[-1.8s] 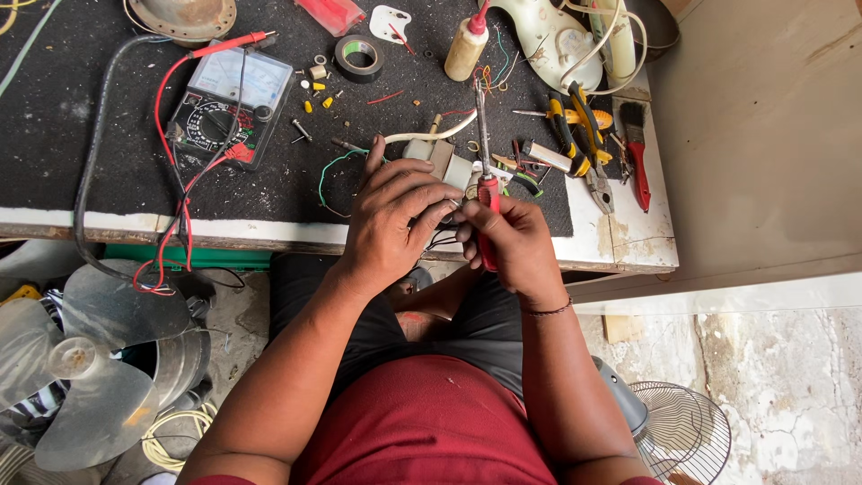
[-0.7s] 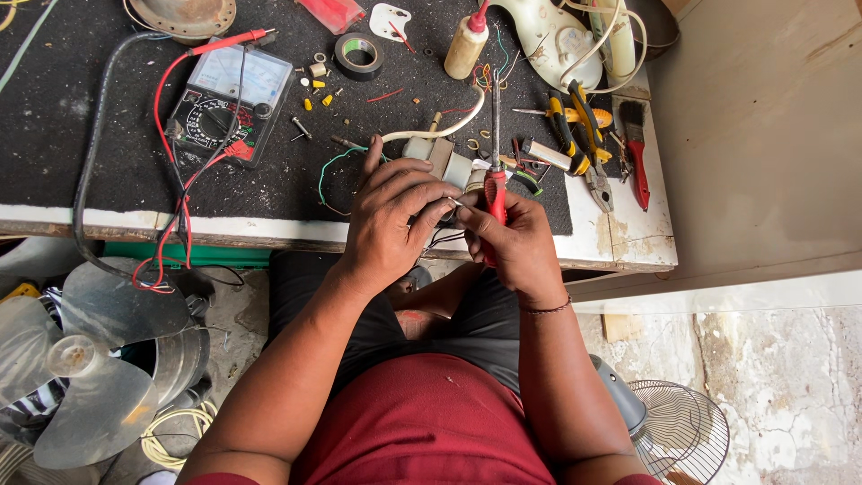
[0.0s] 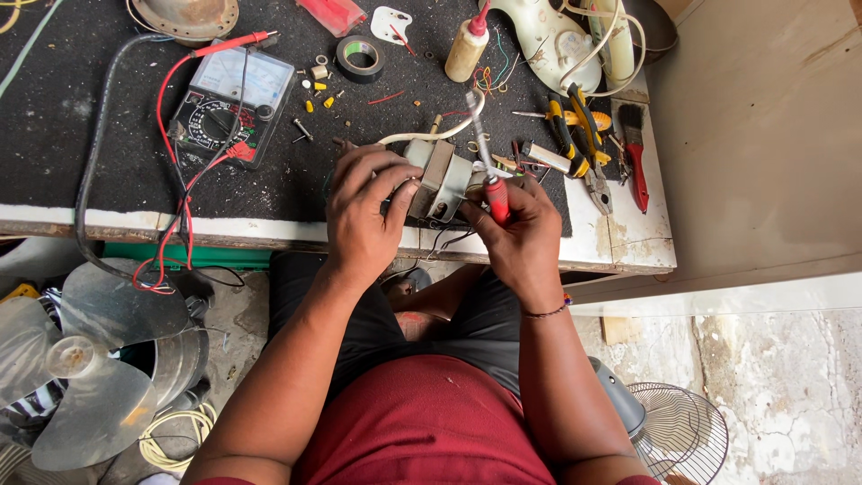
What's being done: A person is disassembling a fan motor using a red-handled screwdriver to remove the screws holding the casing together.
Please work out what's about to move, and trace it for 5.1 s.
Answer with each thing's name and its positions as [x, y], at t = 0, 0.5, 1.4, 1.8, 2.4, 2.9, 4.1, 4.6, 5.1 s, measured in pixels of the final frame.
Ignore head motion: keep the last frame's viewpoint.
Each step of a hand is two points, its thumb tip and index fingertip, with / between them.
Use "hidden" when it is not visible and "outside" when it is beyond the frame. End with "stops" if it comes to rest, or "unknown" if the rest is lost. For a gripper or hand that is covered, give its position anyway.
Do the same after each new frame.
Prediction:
red-handled screwdriver: [490, 172] [448, 174] [448, 169] [519, 177] [724, 413] [687, 340] [491, 237] [489, 237] [498, 229]
right hand: [465, 205]/[474, 195] [450, 202]/[462, 196] [448, 202]/[457, 193] [465, 269]/[479, 206] [672, 416]/[614, 473] [606, 345]/[594, 317] [500, 268]/[504, 238] [499, 268]/[505, 237] [513, 255]/[522, 222]

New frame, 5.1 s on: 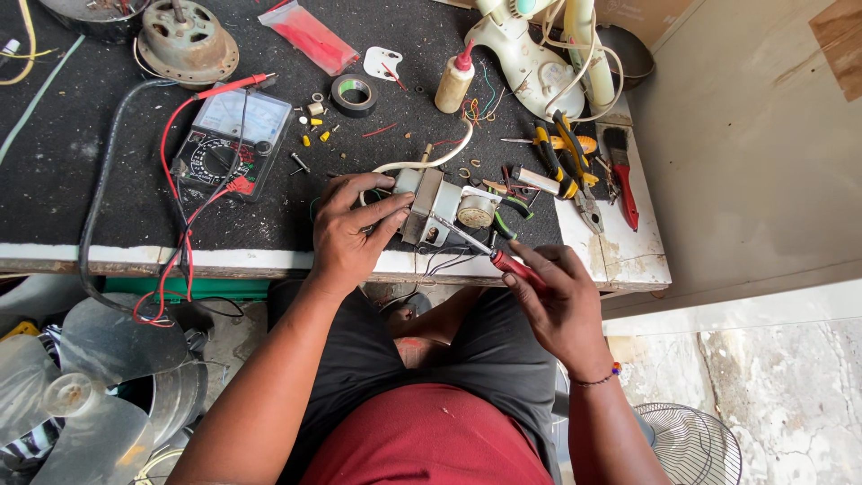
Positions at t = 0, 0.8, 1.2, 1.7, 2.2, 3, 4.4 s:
red-handled screwdriver: [490, 252] [493, 253] [502, 259] [510, 246] stops
right hand: [506, 277]/[513, 244] [513, 282]/[529, 256] [532, 268]/[559, 250] [568, 256]/[576, 251] [560, 253]/[566, 247] [555, 249]/[558, 258] [559, 253]/[557, 252]

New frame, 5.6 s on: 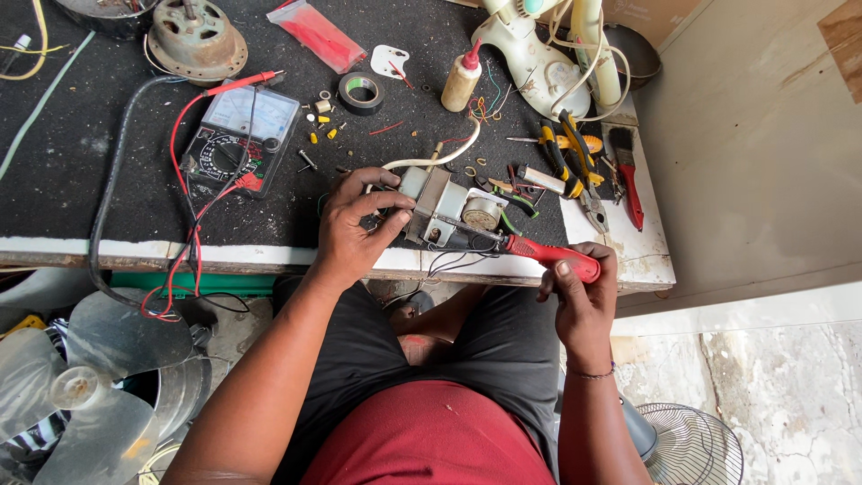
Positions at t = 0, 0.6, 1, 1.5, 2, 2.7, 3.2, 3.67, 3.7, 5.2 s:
right hand: [562, 261]/[571, 251] [568, 266]/[574, 254] [568, 263]/[567, 263] [556, 270]/[566, 256] [567, 265]/[568, 258] [571, 266]/[567, 256] [569, 265]/[565, 266] [562, 270]/[573, 257] [565, 267]/[570, 260] [585, 262]/[571, 254]

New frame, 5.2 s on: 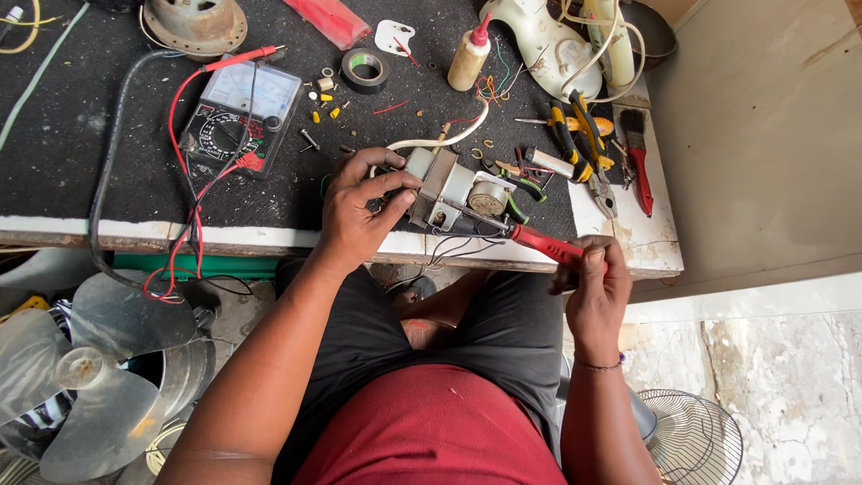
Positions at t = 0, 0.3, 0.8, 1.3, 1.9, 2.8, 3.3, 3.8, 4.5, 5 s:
red-handled screwdriver: [517, 233] [514, 234] [517, 236] [512, 233] [515, 237] [509, 236] [512, 235] [512, 236] [509, 241] [503, 250]
right hand: [593, 249]/[578, 241] [586, 253]/[574, 253] [567, 258]/[575, 251] [588, 252]/[568, 249] [546, 271]/[583, 249] [551, 259]/[548, 243] [540, 256]/[538, 234] [531, 262]/[526, 226] [531, 256]/[520, 239] [529, 259]/[512, 258]

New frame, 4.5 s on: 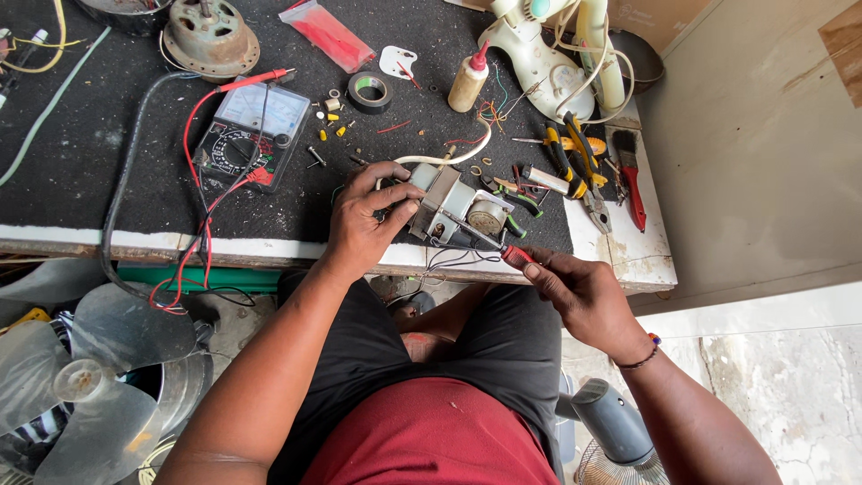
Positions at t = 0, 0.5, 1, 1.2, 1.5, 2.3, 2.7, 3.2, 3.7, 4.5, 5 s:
red-handled screwdriver: [506, 252] [501, 261] [543, 189] [513, 182] [512, 174] [508, 177] [516, 172] [460, 185] [462, 184] [465, 186] [527, 183]
grey metal fan motor: [446, 205] [444, 205] [443, 197] [442, 199] [439, 199] [444, 191] [446, 184] [433, 177] [430, 177] [444, 178] [472, 174]
long metal screw: [317, 156] [317, 156] [317, 156] [317, 156] [317, 156] [317, 156] [317, 156] [317, 156] [345, 146] [394, 128] [443, 154]
left hand: [415, 199]/[421, 194] [414, 202]/[422, 195] [422, 215]/[416, 163] [447, 246]/[416, 162] [443, 236]/[414, 166] [439, 227]/[418, 162] [436, 218]/[434, 164] [405, 201]/[409, 157] [315, 138]/[318, 145] [385, 143]/[390, 134] [443, 164]/[442, 149]
right hand: [528, 266]/[518, 250] [526, 269]/[510, 269] [513, 223]/[523, 208] [487, 220]/[503, 198] [484, 212]/[497, 198] [492, 195]/[503, 178] [496, 195]/[511, 167] [443, 205]/[467, 163] [445, 207]/[468, 164] [444, 207]/[469, 163] [492, 197]/[499, 198]

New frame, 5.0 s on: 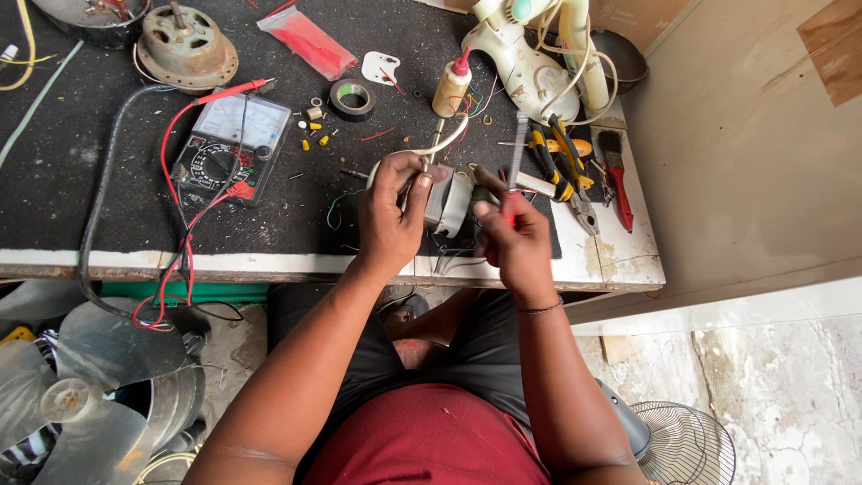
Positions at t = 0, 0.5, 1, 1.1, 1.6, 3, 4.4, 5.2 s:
red-handled screwdriver: [512, 191] [504, 187] [511, 186] [505, 190] [503, 189] [513, 186] [476, 160] [440, 180]
long metal screw: [426, 166] [454, 195] [458, 202] [460, 204] [460, 209] [460, 206] hidden hidden
left hand: [427, 176]/[425, 160] [456, 193]/[459, 180] [452, 204]/[457, 193] [454, 204]/[459, 194] [457, 210]/[463, 198] [455, 206]/[462, 198] [418, 174]/[428, 178] [424, 187]/[431, 190]
right hand: [478, 206]/[484, 207] [467, 200]/[463, 208] [466, 205]/[463, 207] [468, 205]/[460, 219] [463, 216]/[464, 220] [463, 215]/[467, 216] [472, 187]/[480, 180] [459, 195]/[465, 184]

